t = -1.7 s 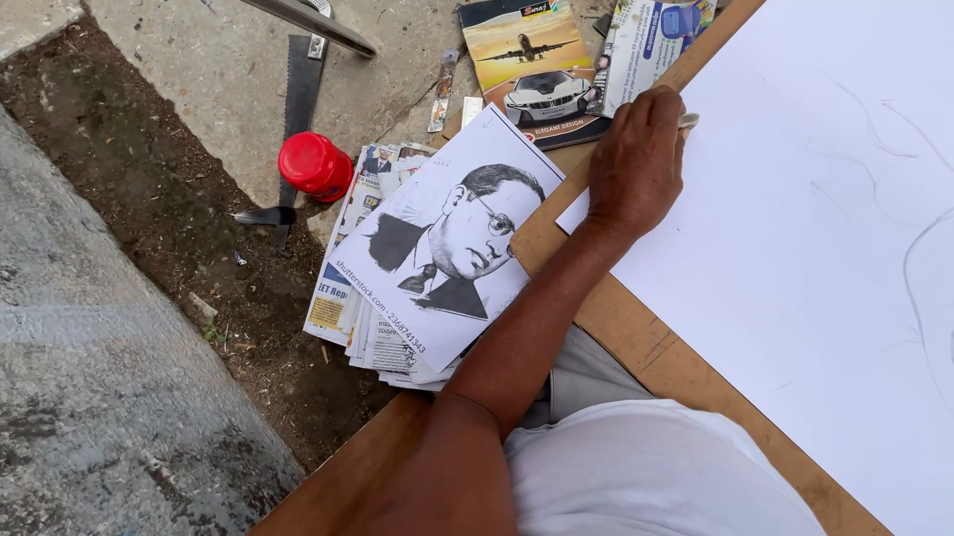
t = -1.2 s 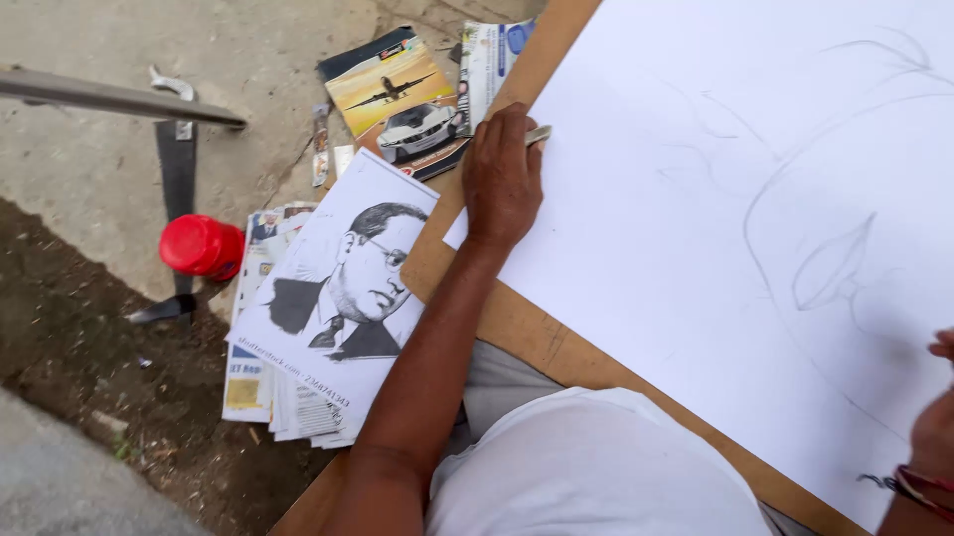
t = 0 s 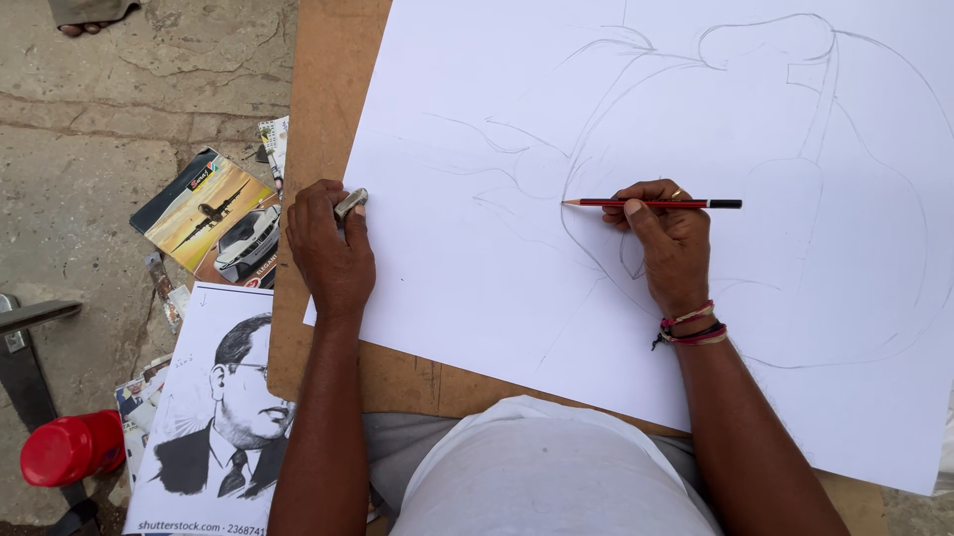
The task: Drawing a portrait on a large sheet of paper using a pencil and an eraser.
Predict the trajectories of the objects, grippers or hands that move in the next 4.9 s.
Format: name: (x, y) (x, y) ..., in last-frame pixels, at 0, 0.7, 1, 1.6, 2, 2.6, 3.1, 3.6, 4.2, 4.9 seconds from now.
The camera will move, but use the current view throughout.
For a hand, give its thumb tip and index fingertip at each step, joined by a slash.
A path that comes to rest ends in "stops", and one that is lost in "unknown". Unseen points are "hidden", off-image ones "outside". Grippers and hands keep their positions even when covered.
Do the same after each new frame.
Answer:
red and black pencil: (653, 203) (654, 205) (655, 206) (654, 198) (659, 194) (673, 189) hidden hidden (664, 191) (662, 191)
small grey-white eraser: (350, 203) (353, 201) (352, 200) (352, 201) (353, 202) (353, 200) (386, 183) (394, 185) (364, 206) (365, 205)
left hand: (359, 210)/(344, 195) (361, 207)/(348, 198) (359, 205)/(346, 195) (359, 208)/(346, 194) (361, 208)/(348, 196) (362, 207)/(350, 194) (393, 191)/(374, 174) (399, 196)/(379, 175) (369, 218)/(359, 199) (371, 216)/(361, 199)
right hand: (633, 199)/(623, 197) (633, 203)/(622, 201) (633, 207)/(622, 205) (634, 194)/(624, 190) (639, 189)/(628, 187) (654, 177)/(648, 174) unknown

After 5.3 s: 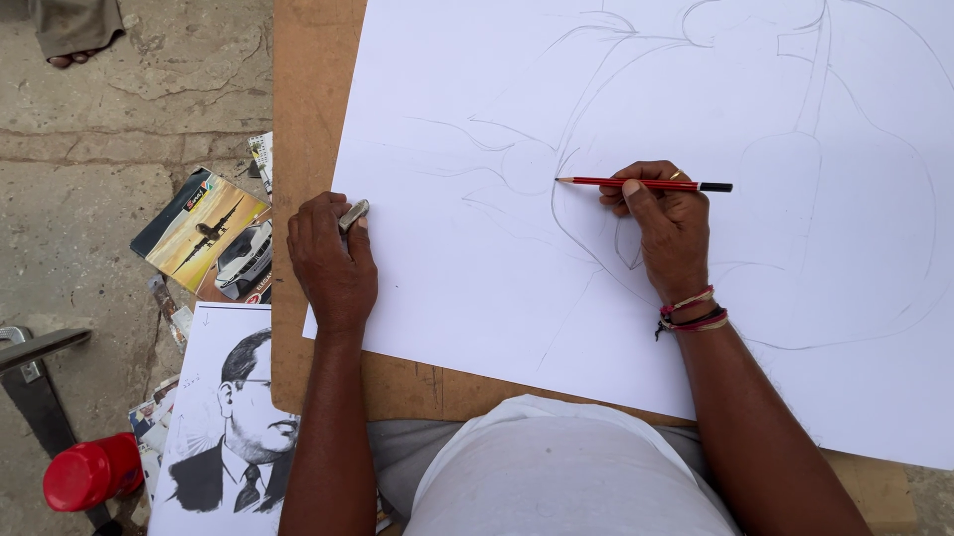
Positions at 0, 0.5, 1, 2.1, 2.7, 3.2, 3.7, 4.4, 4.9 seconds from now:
large white sheet with portrait sketch: (656, 191) (656, 191) (656, 191) (656, 191) (656, 191) (656, 191) (656, 191) (656, 191) (627, 186)
red and black pencil: (644, 183) (644, 192) (644, 196) (639, 177) (640, 154) (648, 129) (682, 98) (799, 106) outside
right hand: (632, 178)/(619, 178) (631, 189)/(619, 188) (632, 196)/(619, 199) (626, 176)/(615, 173) (632, 151)/(619, 148) (638, 128)/(625, 124) (668, 95)/(657, 90) (795, 100)/(792, 85) (929, 334)/(936, 344)

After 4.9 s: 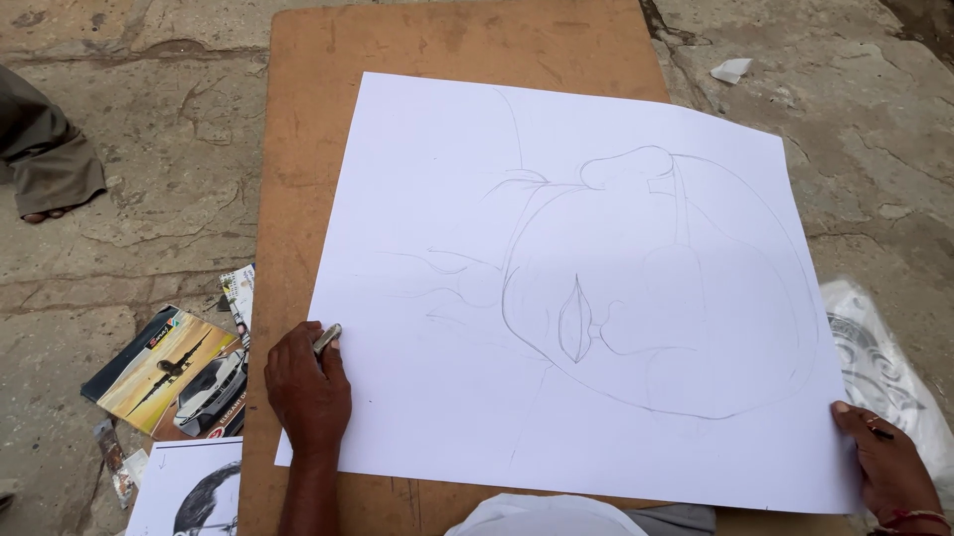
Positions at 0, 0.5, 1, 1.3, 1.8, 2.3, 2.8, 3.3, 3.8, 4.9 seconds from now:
large white sheet with portrait sketch: (569, 290) (601, 190) (514, 180) (502, 220) (498, 232) (496, 235) (520, 256) (465, 323) (465, 323) (516, 253)
red and black pencil: (879, 432) outside (814, 262) (735, 362) (724, 377) (734, 379) (749, 380) hidden hidden (721, 470)
small grey-white eraser: (326, 338) (434, 385) (646, 450) (677, 447) (360, 345) (251, 349) (298, 342) (356, 310) (359, 322) (229, 404)
left hand: (331, 344)/(317, 330) (435, 394)/(428, 375) (642, 457)/(644, 441) (670, 462)/(676, 440) (368, 350)/(362, 343) (263, 351)/(255, 345) (305, 347)/(284, 320) (364, 314)/(347, 311) (368, 327)/(352, 325) (235, 409)/(222, 404)
right hand: (844, 406)/(854, 415) (928, 91)/(939, 80) unknown

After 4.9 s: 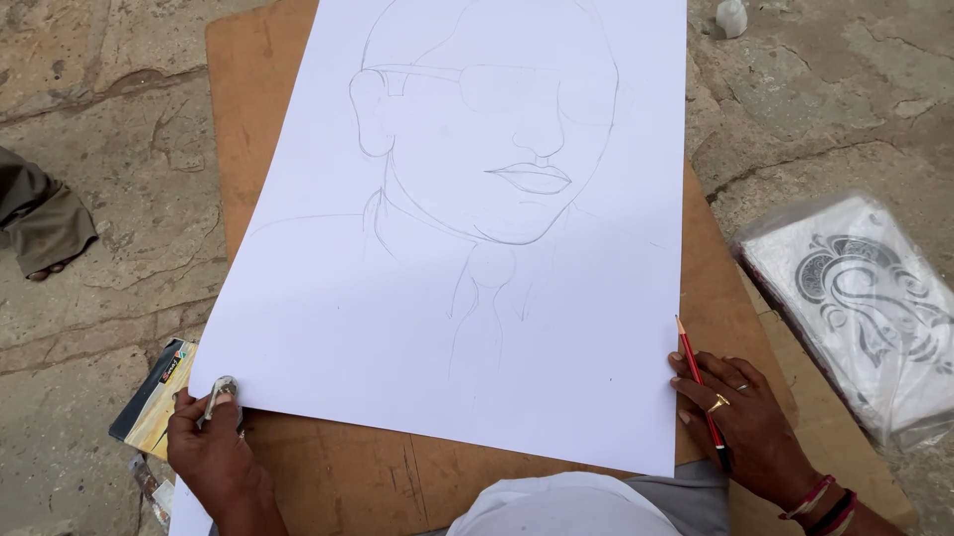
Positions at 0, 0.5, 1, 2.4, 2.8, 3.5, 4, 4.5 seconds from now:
large white sheet with portrait sketch: (470, 208) (490, 162) (502, 241) (560, 173) (559, 191) (568, 204) stops
red and black pencil: (701, 390) (532, 392) (775, 214) (644, 371) (602, 404) (567, 159) (565, 128) (566, 128)
small grey-white eraser: (221, 395) (366, 325) (238, 362) (366, 182) (385, 184) (409, 184) stops
left hand: (228, 398)/(214, 395) (370, 330)/(367, 324) (244, 370)/(244, 367) (366, 189)/(359, 175) (389, 191)/(376, 178) (412, 189)/(407, 181) (415, 189)/(410, 186) (417, 190)/(412, 188)
right hand: (685, 413)/(677, 383) (527, 419)/(512, 385) (727, 241)/(755, 210) (641, 392)/(629, 366) (600, 447)/(595, 417) (563, 149)/(553, 147) (553, 124)/(548, 126) (554, 124)/(550, 125)

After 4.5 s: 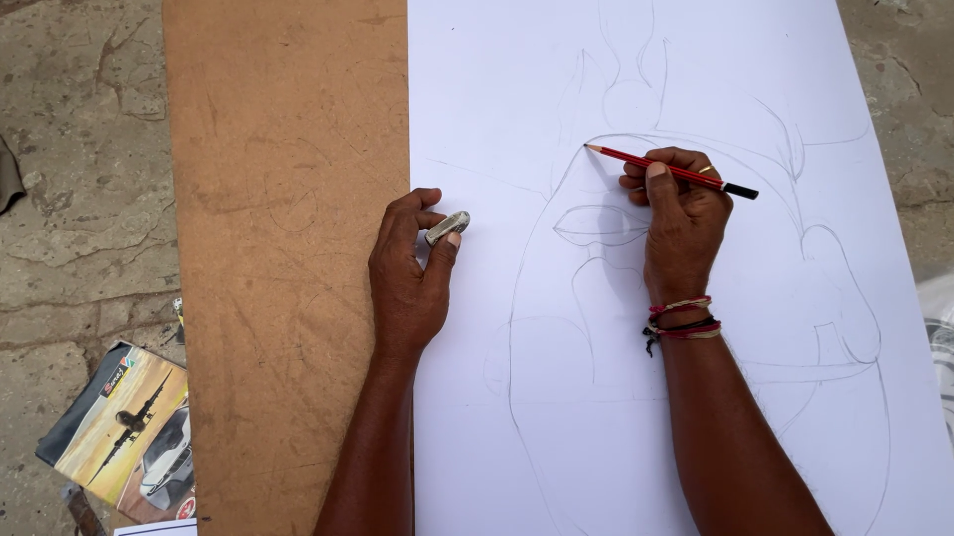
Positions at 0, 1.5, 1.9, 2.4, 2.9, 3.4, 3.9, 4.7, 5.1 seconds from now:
red and black pencil: (672, 170) (662, 187) (664, 190) (660, 199) (652, 215) (644, 235) (633, 255) (619, 289) (615, 307)
right hand: (657, 161)/(649, 158) (644, 179)/(636, 177) (645, 185)/(635, 183) (643, 191)/(634, 189) (635, 206)/(625, 205) (627, 229)/(619, 226) (617, 250)/(607, 245) (601, 286)/(591, 278) (597, 303)/(586, 296)

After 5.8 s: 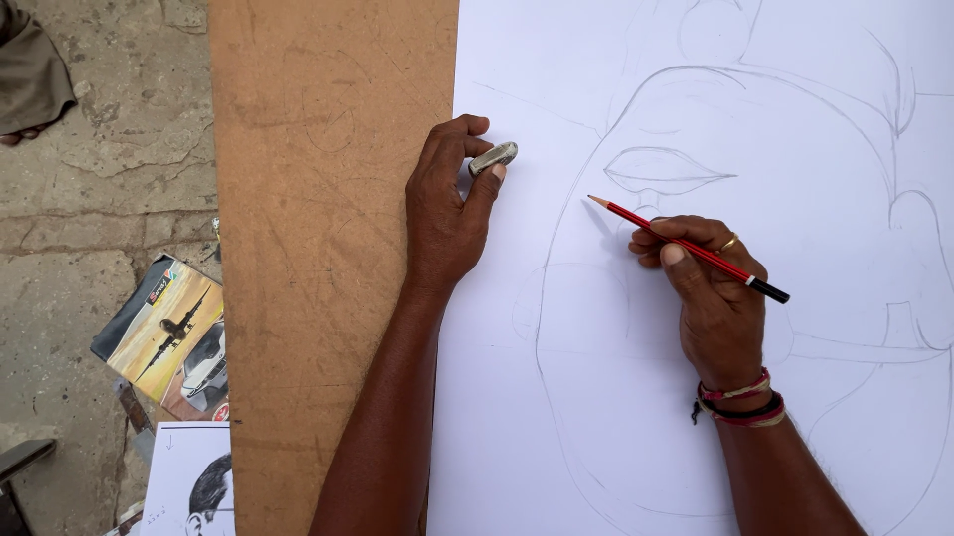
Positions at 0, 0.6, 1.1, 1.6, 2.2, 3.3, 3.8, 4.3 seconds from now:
red and black pencil: (687, 247) (659, 229) (658, 234) (661, 233) stops
small grey-white eraser: (493, 158) (574, 172) (585, 164) (604, 144) (599, 154) (617, 132) (587, 182) (576, 206)
left hand: (500, 167)/(495, 156) (578, 174)/(571, 160) (585, 166)/(579, 151) (600, 145)/(596, 136) (594, 153)/(592, 142) (613, 131)/(614, 120) (576, 185)/(571, 186) (565, 205)/(560, 208)
right hand: (667, 249)/(654, 233) (623, 254)/(631, 220) (623, 257)/(630, 227) (627, 257)/(630, 228) (628, 259)/(635, 234) stops

